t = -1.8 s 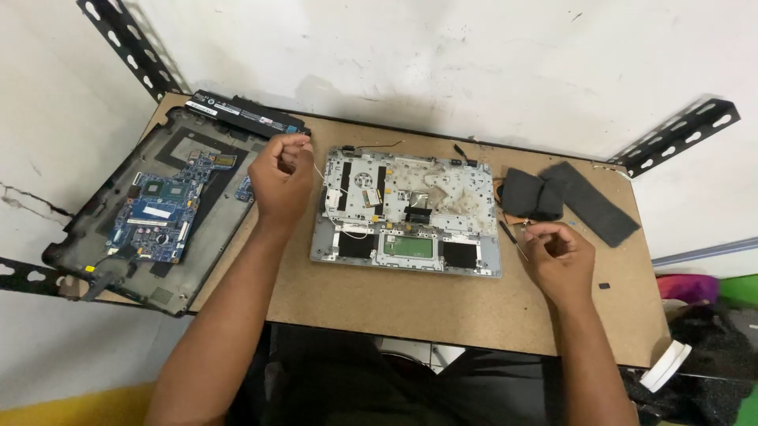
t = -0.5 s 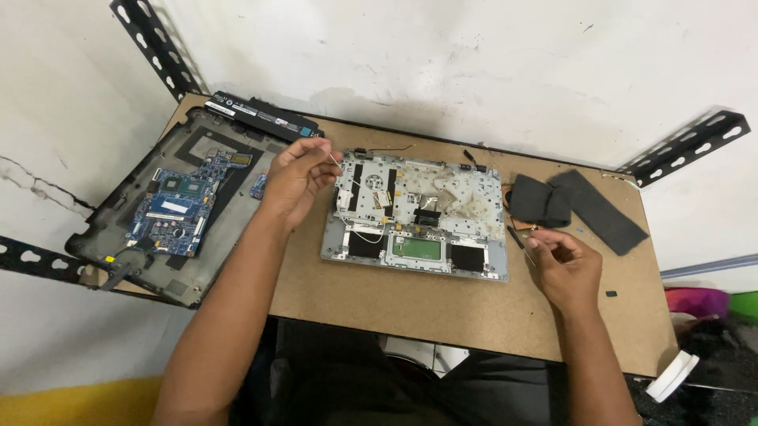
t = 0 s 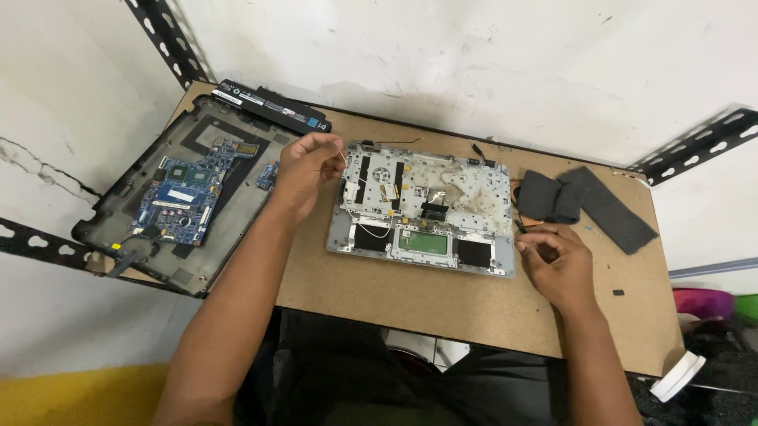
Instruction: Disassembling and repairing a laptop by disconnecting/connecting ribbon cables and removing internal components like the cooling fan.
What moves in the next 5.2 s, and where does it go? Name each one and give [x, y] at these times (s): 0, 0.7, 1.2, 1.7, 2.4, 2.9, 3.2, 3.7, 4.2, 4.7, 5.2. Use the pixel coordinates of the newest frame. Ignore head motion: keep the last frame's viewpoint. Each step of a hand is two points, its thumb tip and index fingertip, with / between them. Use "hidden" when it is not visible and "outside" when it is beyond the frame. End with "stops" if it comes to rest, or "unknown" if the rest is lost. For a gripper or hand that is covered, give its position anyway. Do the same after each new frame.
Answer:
thin white cable: [354, 186] [348, 195] [346, 199] [349, 204] stops
small thin screwdriver: [521, 227] [519, 222] [503, 236] [473, 241] [466, 240] [465, 244] [464, 248] hidden hidden hidden hidden
left hand: [341, 146]/[341, 142] [340, 150]/[342, 145] [344, 157]/[347, 153] [347, 162]/[351, 156] stops
right hand: [521, 239]/[521, 233] [524, 229]/[523, 228] [503, 237]/[497, 230] [473, 237]/[470, 234] [471, 237]/[462, 240] [471, 247]/[492, 267] [468, 246]/[484, 259] [475, 250]/[475, 250] [477, 250]/[468, 249] [481, 251]/[468, 253] [485, 253]/[458, 252]

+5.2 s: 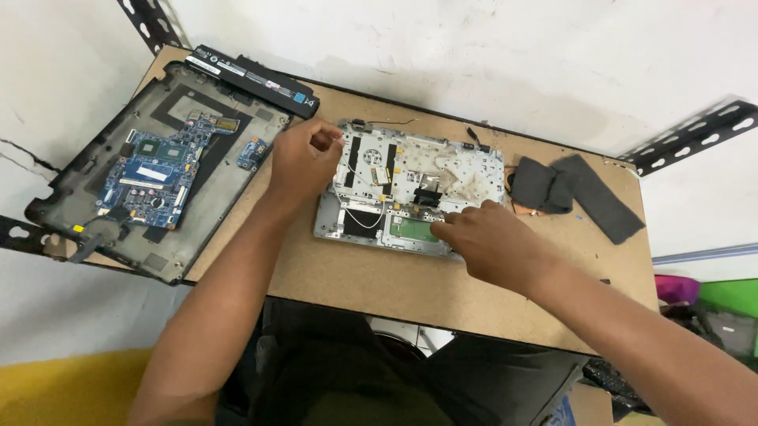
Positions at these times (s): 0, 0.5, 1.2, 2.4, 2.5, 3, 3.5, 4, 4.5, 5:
small thin screwdriver: hidden hidden hidden [478, 248] [479, 250] [479, 240] [477, 238] [477, 235] [474, 235] [458, 242]
right hand: [477, 241]/[449, 239] [455, 239]/[444, 226] [457, 237]/[442, 219] [485, 258]/[482, 245] [487, 255]/[487, 248] [488, 241]/[482, 236] [485, 239]/[476, 238] [484, 237]/[478, 237] [481, 238]/[475, 235] [467, 244]/[453, 240]

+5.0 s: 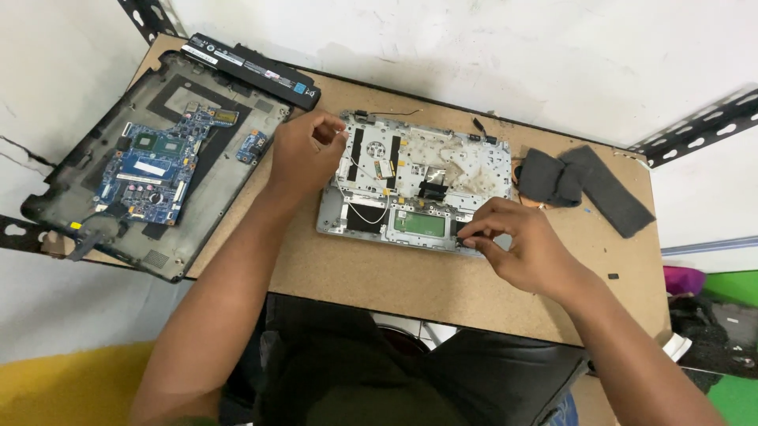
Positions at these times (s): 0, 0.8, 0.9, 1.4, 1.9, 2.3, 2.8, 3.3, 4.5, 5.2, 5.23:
thin white cable: [338, 185] [338, 185] [339, 184] [337, 186] [337, 185] [338, 186] [338, 188] [338, 186] [338, 184] [350, 194] [353, 197]
small thin screwdriver: [464, 238] [464, 224] [464, 223] [463, 228] [461, 226] [461, 228] [462, 227] [432, 226] [384, 228] stops
left hand: [344, 137]/[345, 130] [346, 137]/[347, 131] [347, 136]/[347, 129] [348, 138]/[349, 132] [349, 136]/[350, 130] [348, 138]/[349, 132] [349, 139]/[348, 133] [347, 137]/[349, 132] [332, 122]/[333, 127] [376, 152]/[378, 142] [383, 162]/[386, 152]
right hand: [473, 239]/[460, 236] [467, 221]/[468, 207] [465, 222]/[467, 210] [461, 229]/[466, 216] [459, 231]/[465, 220] [466, 225]/[470, 212] [465, 229]/[468, 215] [432, 229]/[434, 219] [378, 221]/[377, 216] [375, 217]/[387, 221] [375, 217]/[387, 221]

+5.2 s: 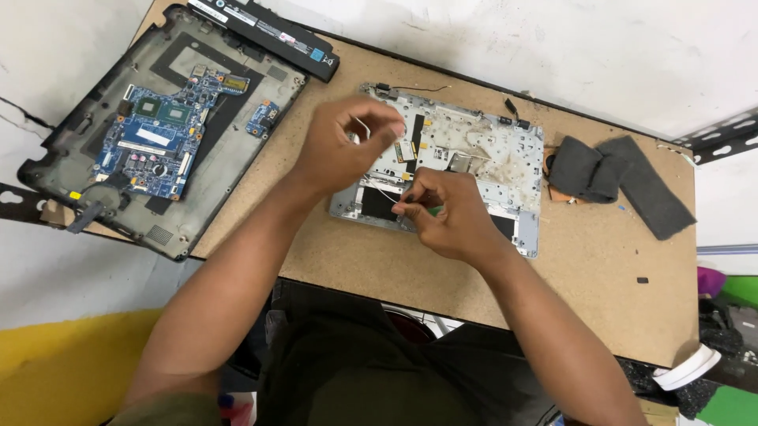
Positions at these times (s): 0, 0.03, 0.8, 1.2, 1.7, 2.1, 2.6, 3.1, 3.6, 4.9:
thin white cable: [368, 178] [371, 181] hidden hidden [385, 176] [378, 176] [385, 181] hidden hidden [370, 182]
left hand: [400, 132]/[403, 121] [407, 143]/[412, 133] [426, 208]/[428, 196] [424, 202]/[409, 165] [423, 200]/[414, 164] [417, 202]/[409, 171] [422, 209]/[415, 177] [421, 199]/[412, 174] [427, 201]/[411, 176] [394, 233]/[397, 226]
right hand: [394, 203]/[406, 208] [394, 204]/[407, 209] [395, 204]/[412, 220] [393, 204]/[414, 217] [391, 204]/[414, 216] [390, 203]/[405, 209] [388, 215]/[406, 210] [387, 203]/[414, 215] [396, 201]/[423, 210] [402, 191]/[424, 201]

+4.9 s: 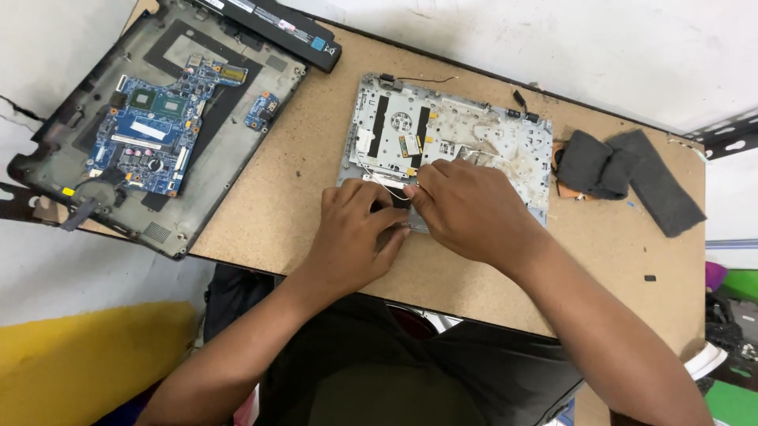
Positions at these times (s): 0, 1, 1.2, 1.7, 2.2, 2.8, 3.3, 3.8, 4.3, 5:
left hand: [402, 231]/[404, 224] [406, 225]/[400, 224] [404, 222]/[398, 223] [403, 234]/[403, 229] [411, 226]/[406, 223] [419, 244]/[418, 231] [400, 216]/[398, 204] [408, 205]/[403, 206] [417, 212]/[411, 207] [406, 200]/[397, 208]
right hand: [411, 189]/[432, 199] [410, 188]/[433, 203] [411, 186]/[433, 202] [411, 189]/[432, 203] [412, 187]/[433, 203] [412, 192]/[432, 204] [409, 188]/[430, 206] [404, 191]/[428, 209] [414, 198]/[433, 220] [412, 197]/[426, 211]

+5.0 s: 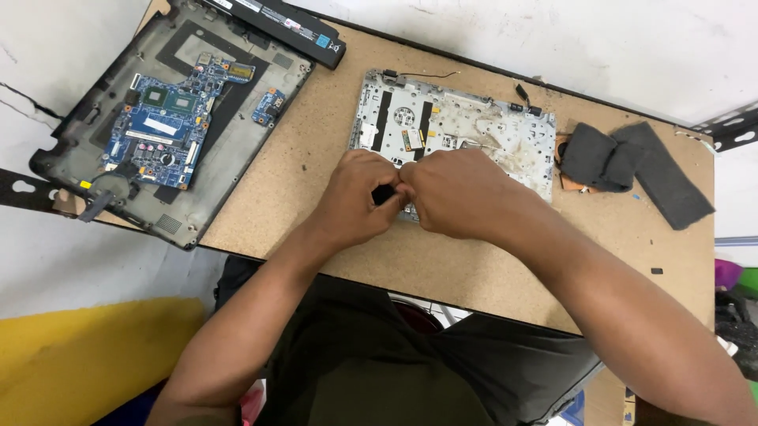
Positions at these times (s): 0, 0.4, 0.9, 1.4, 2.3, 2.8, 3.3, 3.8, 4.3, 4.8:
left hand: [406, 191]/[397, 199] [412, 193]/[406, 200] [411, 201]/[412, 202] [407, 199]/[408, 201] [414, 196]/[406, 201] [412, 196]/[402, 200] [412, 201]/[416, 203] [407, 198]/[408, 198] [416, 197]/[411, 196] [414, 198]/[404, 197]
right hand: [412, 188]/[426, 202] [415, 186]/[428, 202] [419, 191]/[436, 206] [416, 192]/[427, 198] [426, 193]/[419, 192] [410, 192]/[420, 195] [410, 196]/[415, 192] [413, 195]/[415, 191] [431, 195]/[418, 193] [408, 206]/[412, 197]

